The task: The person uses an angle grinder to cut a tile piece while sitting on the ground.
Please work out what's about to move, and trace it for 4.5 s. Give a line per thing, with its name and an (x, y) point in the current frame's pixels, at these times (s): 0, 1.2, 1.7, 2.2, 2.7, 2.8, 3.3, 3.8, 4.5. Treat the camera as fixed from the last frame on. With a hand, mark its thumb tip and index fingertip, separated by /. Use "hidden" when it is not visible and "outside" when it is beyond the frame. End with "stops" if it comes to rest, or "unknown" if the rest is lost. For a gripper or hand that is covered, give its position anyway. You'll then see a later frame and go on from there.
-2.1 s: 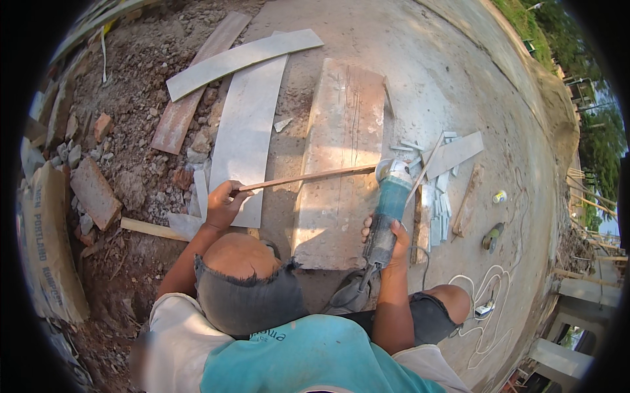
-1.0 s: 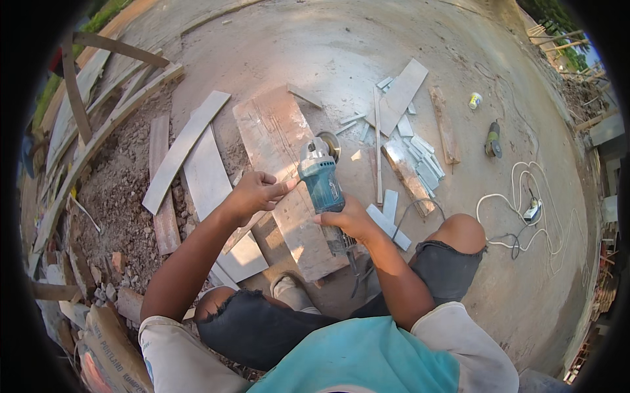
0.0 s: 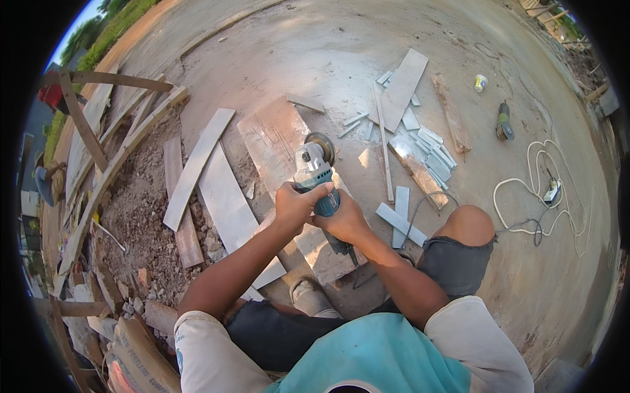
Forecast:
teal angle grinder: (319, 187) (337, 210) (327, 224) (322, 232) (325, 226) (326, 225) (332, 217) (336, 212) (325, 224)
long narrow tile strip: (285, 201) (305, 199) (304, 201) (306, 198) (307, 199) (306, 200) (303, 204) (301, 209) (297, 215)
left hand: (330, 185)/(315, 189) (287, 236)/(278, 236) (287, 234)/(278, 237) (288, 234)/(279, 236) (286, 236)/(279, 237) (286, 236)/(278, 238) (282, 243)/(274, 245) (277, 251)/(270, 252) (273, 257)/(266, 258)
right hand: (309, 220)/(328, 201) (339, 221)/(336, 231) (329, 242)/(329, 240) (326, 250)/(326, 250) (327, 243)/(328, 243) (328, 241)/(329, 240) (333, 232)/(333, 235) (338, 224)/(337, 232) (329, 242)/(329, 242)

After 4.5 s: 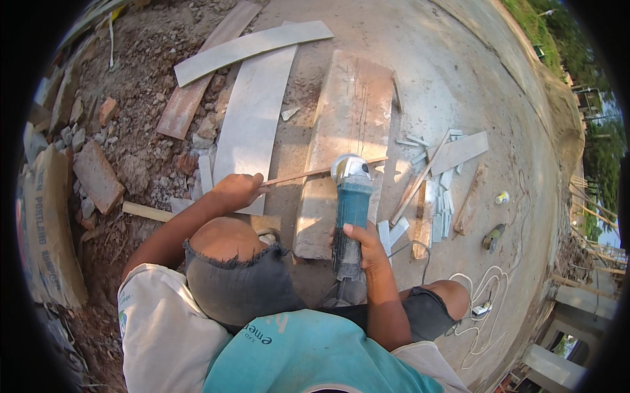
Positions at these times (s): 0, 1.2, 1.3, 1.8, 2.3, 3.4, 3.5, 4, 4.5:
teal angle grinder: (352, 206) (371, 206) (374, 205) (384, 197) (400, 193) (406, 194) (406, 194) (404, 194) (387, 205)
long narrow tile strip: (317, 172) (320, 175) (321, 175) (321, 171) (319, 170) (321, 129) (320, 129) (318, 120) (335, 162)
left hand: (265, 192)/(254, 186) (264, 195)/(253, 190) (264, 195)/(253, 189) (264, 192)/(252, 186) (261, 192)/(249, 186) (305, 178)/(296, 163) (306, 179)/(297, 163) (287, 175)/(283, 158) (283, 195)/(281, 197)
right hand: (347, 226)/(339, 223) (365, 219)/(355, 220) (370, 215)/(356, 220) (379, 208)/(362, 213) (398, 199)/(381, 204) (401, 200)/(384, 204) (401, 200)/(384, 204) (397, 205)/(383, 205) (381, 223)/(371, 213)

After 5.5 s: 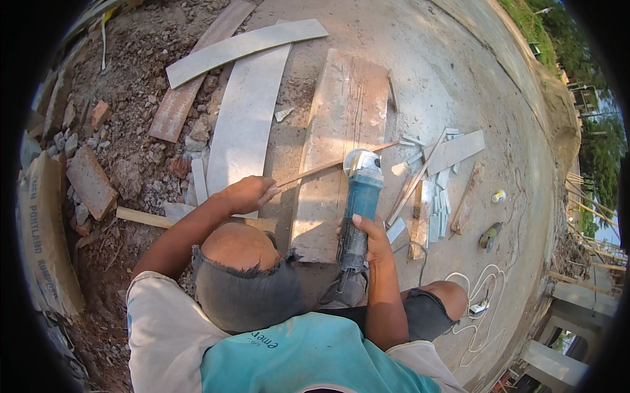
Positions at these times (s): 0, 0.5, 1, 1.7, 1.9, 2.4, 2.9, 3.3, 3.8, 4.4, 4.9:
teal angle grinder: (361, 201) (365, 201) (362, 202) (370, 200) (364, 201) (363, 201) (384, 196) (403, 200) (397, 199) (364, 208) (359, 210)
long narrow tile strip: (333, 164) (332, 164) (331, 166) (330, 166) (331, 166) (331, 166) (333, 168) (330, 176) (326, 179) stops
left hand: (278, 190)/(268, 194) (276, 189)/(267, 193) (276, 190)/(267, 192) (276, 190)/(268, 191) (277, 191)/(269, 191) (277, 192)/(269, 190) (275, 194)/(270, 186) (277, 216)/(269, 194) (282, 225)/(278, 217) (279, 224)/(278, 236) (283, 225)/(278, 237)
right hand: (356, 217)/(347, 215) (360, 215)/(351, 213) (357, 215)/(347, 215) (364, 214)/(355, 212) (359, 217)/(349, 217) (357, 216)/(348, 215) (381, 206)/(366, 209) (398, 206)/(383, 208) (394, 208)/(376, 207) (359, 225)/(349, 217) (353, 227)/(346, 220)

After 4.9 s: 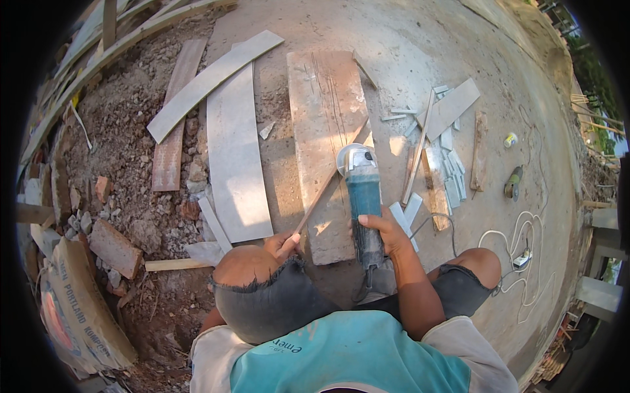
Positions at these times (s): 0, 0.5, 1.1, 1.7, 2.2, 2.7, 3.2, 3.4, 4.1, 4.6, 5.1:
teal angle grinder: (364, 199) (375, 185) (359, 208) (366, 199) (370, 194) (378, 184) (360, 205) (356, 209) (362, 202) (366, 196) (383, 183)
long narrow tile strip: (329, 181) (328, 181) (327, 183) (325, 187) (320, 192) (318, 193) (319, 189) (317, 189) (312, 193) (310, 197) (294, 198)
left hand: (298, 235)/(298, 247) (292, 238)/(294, 248) (292, 237)/(294, 249) (284, 249)/(288, 246) (281, 253)/(284, 250) (279, 249)/(284, 247) (280, 249)/(286, 247) (279, 251)/(286, 248) (294, 266)/(291, 257) (285, 281)/(289, 267) (269, 269)/(266, 257)
right hand: (362, 219)/(356, 213) (372, 203)/(364, 198) (358, 229)/(352, 220) (363, 218)/(357, 212) (367, 212)/(361, 206) (375, 202)/(367, 199) (359, 228)/(353, 218) (357, 233)/(351, 223) (360, 224)/(354, 217) (365, 214)/(357, 210) (380, 194)/(372, 196)

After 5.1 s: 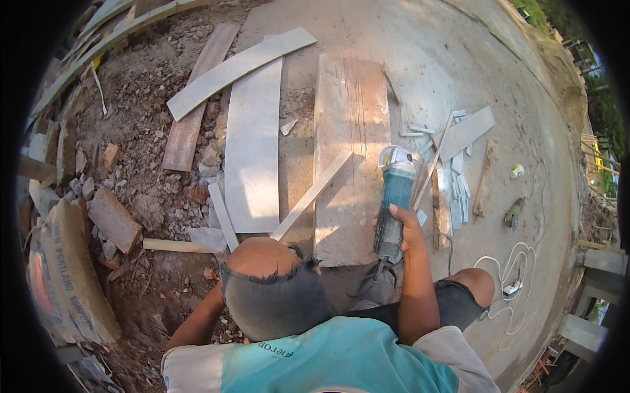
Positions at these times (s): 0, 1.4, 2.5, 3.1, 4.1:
teal angle grinder: (396, 196) (405, 196) (395, 203) (353, 222) (344, 223)
long narrow tile strip: (309, 197) (333, 152) (367, 153) stops
left hand: (274, 264)/(272, 251) (317, 238)/(303, 211) (305, 195)/(305, 189) (313, 196)/(309, 190) (310, 196)/(310, 192)
right hand: (392, 206)/(383, 207) (399, 207)/(391, 203) (393, 227)/(380, 216) (352, 247)/(346, 235) (341, 247)/(340, 236)

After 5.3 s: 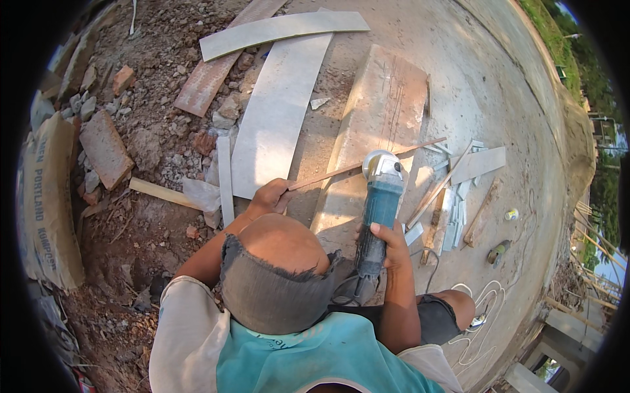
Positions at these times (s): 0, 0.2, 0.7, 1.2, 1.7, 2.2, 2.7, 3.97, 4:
teal angle grinder: (380, 207) (369, 212) (357, 219) (372, 212) (384, 212) (402, 200) (382, 209) (362, 215) (362, 215)
long narrow tile strip: (366, 164) (366, 164) (366, 163) (352, 169) (341, 175) (327, 173) stops
left hand: (294, 193)/(294, 186) (294, 194)/(294, 186) (292, 195)/(292, 186) (278, 198)/(278, 192) (258, 209)/(257, 204) (241, 210)/(242, 203) (240, 209)/(238, 202) stops
right hand: (373, 226)/(365, 220) (363, 236)/(357, 227) (351, 243)/(347, 228) (366, 234)/(361, 223) (378, 228)/(371, 221) (396, 214)/(388, 210) (376, 229)/(370, 220) (357, 239)/(353, 225) (358, 239)/(353, 225)

